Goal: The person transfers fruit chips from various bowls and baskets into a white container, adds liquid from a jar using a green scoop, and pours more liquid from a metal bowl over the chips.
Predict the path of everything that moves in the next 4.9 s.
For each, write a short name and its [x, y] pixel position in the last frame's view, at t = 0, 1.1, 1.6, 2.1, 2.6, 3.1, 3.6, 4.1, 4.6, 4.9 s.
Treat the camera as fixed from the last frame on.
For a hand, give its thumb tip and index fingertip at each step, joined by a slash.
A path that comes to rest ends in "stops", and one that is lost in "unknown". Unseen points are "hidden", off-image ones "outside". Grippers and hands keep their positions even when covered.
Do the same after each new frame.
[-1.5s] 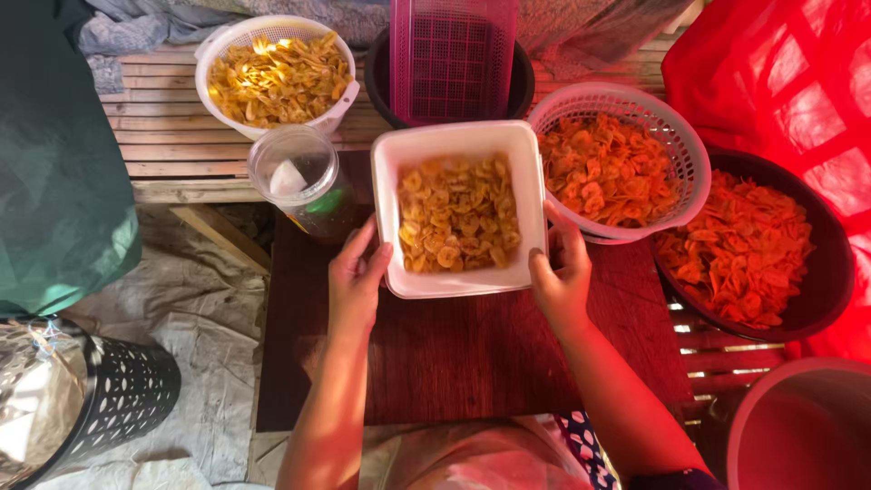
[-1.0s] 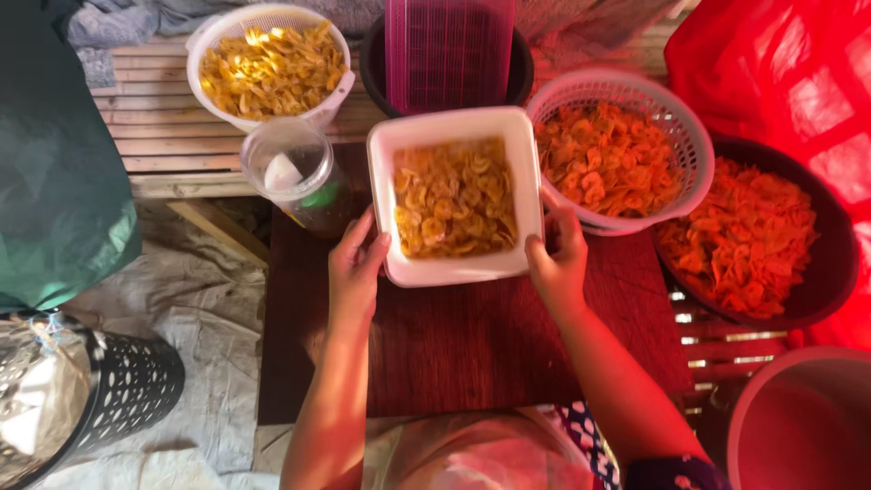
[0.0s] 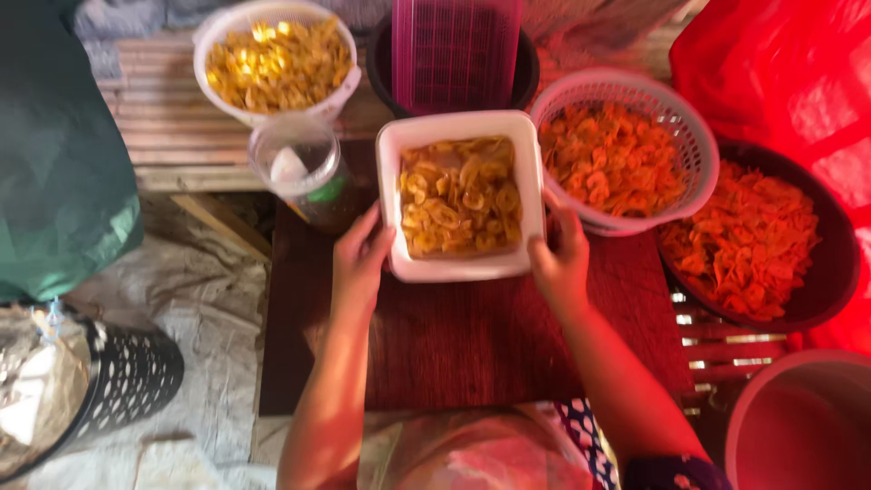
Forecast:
round white plastic colander: [622, 150] [622, 150] [622, 150] [622, 150] [622, 150] [622, 150] [622, 150] [622, 148] [639, 141] [662, 110]
batch of banana chips: [611, 161] [611, 161] [611, 161] [611, 161] [611, 161] [611, 161] [611, 161] [613, 158] [630, 154] [655, 123]
right hand: [537, 238]/[544, 198] [539, 229]/[545, 186] [546, 223]/[552, 178] [542, 231]/[552, 189] [538, 227]/[550, 184] [532, 228]/[540, 186] [518, 221]/[528, 187] [704, 143]/[702, 151] [718, 135]/[723, 131] [755, 93]/[765, 91]

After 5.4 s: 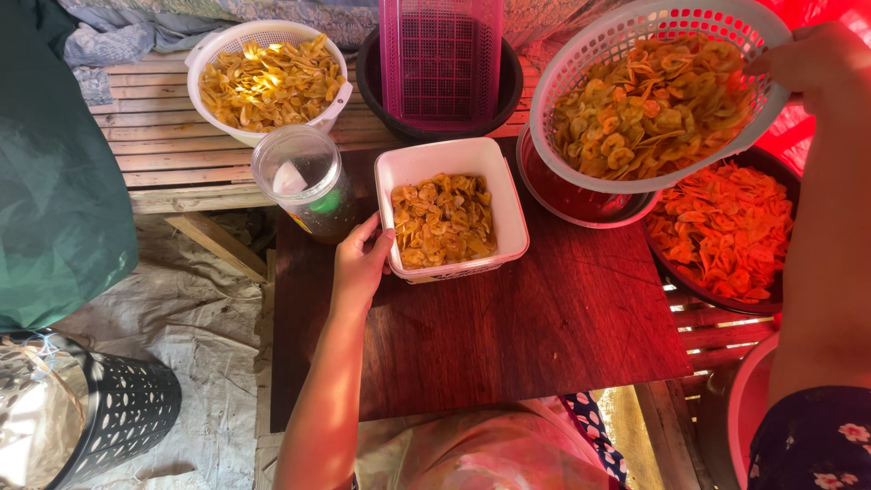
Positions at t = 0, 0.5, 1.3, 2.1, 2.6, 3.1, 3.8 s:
right hand: [751, 66]/[764, 59] [760, 67]/[776, 59] [770, 68]/[784, 56] [765, 72]/[779, 62] [768, 72]/[782, 60] [768, 72]/[780, 61] [762, 82]/[771, 69]

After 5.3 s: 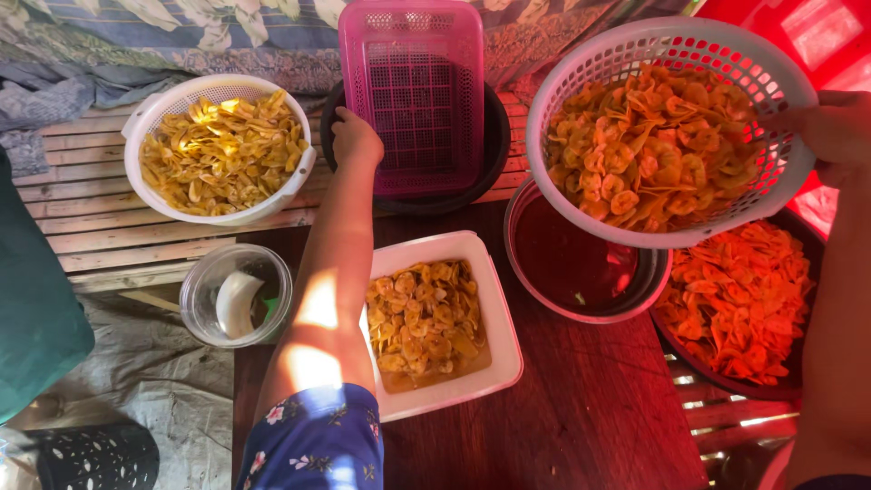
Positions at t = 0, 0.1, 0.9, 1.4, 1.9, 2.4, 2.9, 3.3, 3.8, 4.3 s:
round white plastic colander: [670, 133] [669, 131] [494, 48] [494, 24] [456, 20] [479, 14] [523, 32] [538, 33] [403, 55] [79, 103]
stainless steel bowl: [587, 253] [587, 253] [587, 253] [587, 253] [587, 253] [587, 253] [587, 253] [587, 253] [593, 224] [595, 211]
pink rectangular plastic basket: [414, 98] [414, 97] [430, 93] [434, 87] [431, 85] [432, 86] [426, 79] [335, 288] stops
batch of banana chips: [653, 147] [652, 145] [483, 52] [432, 95] stops
left hand: [368, 140]/[336, 109] [365, 133]/[335, 107] [381, 111]/[370, 98] [391, 113]/[367, 91] [384, 113]/[363, 87] [384, 119]/[362, 87] [392, 111]/[351, 75] [479, 60]/[471, 58] [312, 4]/[333, 10] [45, 186]/[41, 152]
right hand: [765, 120]/[768, 114] [762, 111]/[765, 104] outside [467, 26]/[463, 21] [506, 5]/[499, 3] [533, 25]/outside [606, 39]/outside [610, 51]/[626, 19] [662, 252]/[659, 261] [649, 252]/[647, 251]

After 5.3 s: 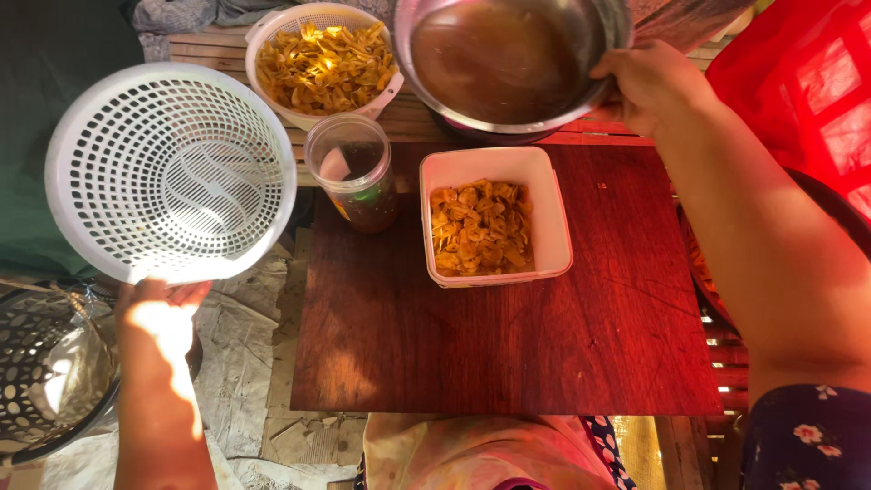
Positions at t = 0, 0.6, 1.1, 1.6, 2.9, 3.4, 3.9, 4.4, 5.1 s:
round white plastic colander: [171, 174] [189, 218] [195, 217] [197, 217] [206, 220] [203, 219] [198, 217] [187, 208] [513, 61]
stainless steel bowl: [510, 52] [427, 51] [415, 58] [400, 56] [367, 47] [330, 51] [274, 81] [278, 75] [634, 136]
left hand: [159, 271]/[157, 251] [182, 314]/[171, 300] [183, 310]/[176, 298] [184, 312]/[179, 300] [192, 315]/[186, 305] [189, 315]/[184, 302] [184, 314]/[180, 296] [172, 311]/[160, 286] [367, 98]/[365, 84]
right hand: [598, 64]/[595, 74] [516, 41]/[512, 52] [502, 42]/[499, 53] [493, 32]/[490, 36] [461, 9]/[462, 21] [437, 53]/[437, 27] [418, 115]/[406, 48] [428, 117]/[423, 52] [670, 189]/[664, 187]

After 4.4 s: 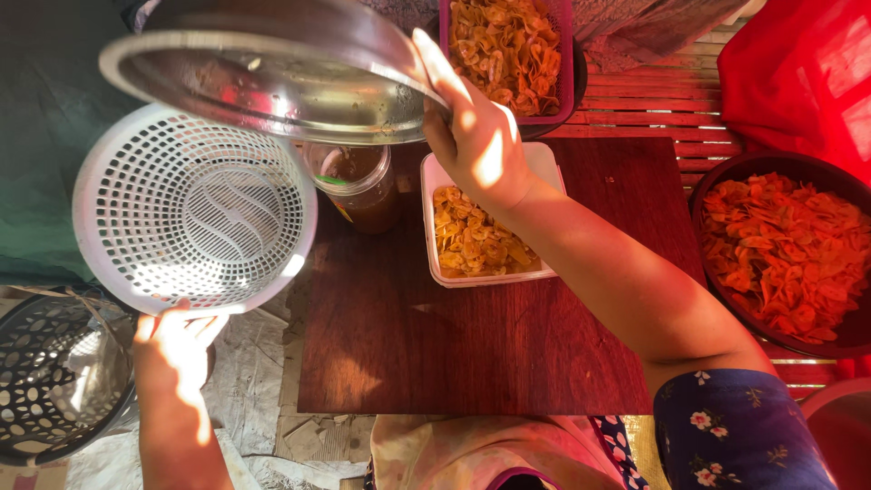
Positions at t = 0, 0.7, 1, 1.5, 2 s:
round white plastic colander: [195, 208] [523, 50] [702, 130] [696, 185] [696, 185]
stainless steel bowl: [279, 71] [650, 125] [652, 216] [651, 226] [651, 226]
left hand: [184, 310]/[172, 286] [371, 93]/[369, 78] [596, 150]/[583, 143] [587, 153]/[555, 127] [458, 261]/[425, 214]
right hand: [434, 111]/[428, 43] [688, 180]/[682, 178] [686, 244]/[679, 243] [657, 297]/[638, 286] [556, 248]/[542, 211]

